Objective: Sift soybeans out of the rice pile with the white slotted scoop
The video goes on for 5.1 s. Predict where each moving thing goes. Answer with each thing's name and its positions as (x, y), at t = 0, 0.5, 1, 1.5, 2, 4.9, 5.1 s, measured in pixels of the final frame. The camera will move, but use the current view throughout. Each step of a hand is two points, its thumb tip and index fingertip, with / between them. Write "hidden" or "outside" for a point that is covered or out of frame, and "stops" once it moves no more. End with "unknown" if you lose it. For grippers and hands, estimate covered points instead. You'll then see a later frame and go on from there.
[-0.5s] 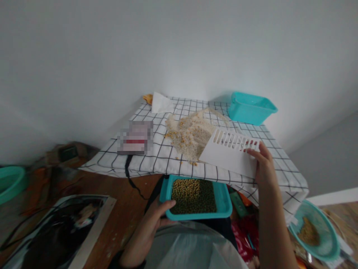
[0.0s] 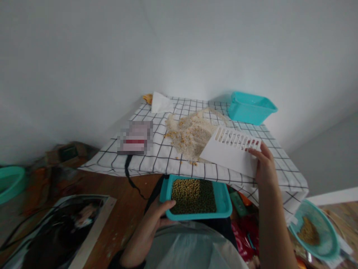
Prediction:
white slotted scoop: (233, 150) (231, 152) (230, 153) (231, 153) (230, 153) (229, 153) (228, 156)

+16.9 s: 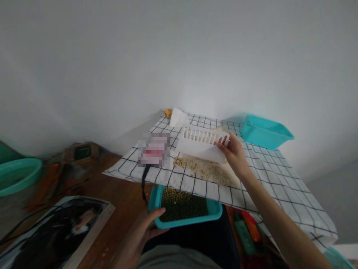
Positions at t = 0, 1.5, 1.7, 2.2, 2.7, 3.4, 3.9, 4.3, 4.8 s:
white slotted scoop: (202, 144) (202, 149) (204, 149) (210, 157) (208, 159) (208, 163) (210, 165) (213, 162) (216, 163)
pile of rice mixed with soybeans: (208, 169) (207, 173) (208, 173) (209, 177) (207, 178) (207, 142) (207, 142) (208, 139) (199, 141)
right hand: (216, 143)/(220, 143) (216, 147)/(219, 147) (219, 147)/(221, 146) (225, 155)/(228, 154) (224, 158)/(227, 156) (226, 163)/(226, 159) (228, 164)/(230, 160) (230, 163)/(231, 161) (233, 165)/(234, 162)

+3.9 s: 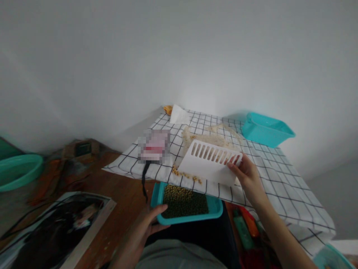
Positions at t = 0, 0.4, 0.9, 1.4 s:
pile of rice mixed with soybeans: (208, 139) (209, 136) (199, 138) (203, 142)
left hand: (166, 204)/(166, 205) (165, 205)/(167, 204) (163, 203)/(164, 199) (166, 203)/(164, 194)
right hand: (229, 161)/(231, 158) (230, 160)/(232, 158) (233, 163)/(235, 160) (235, 166)/(238, 164)

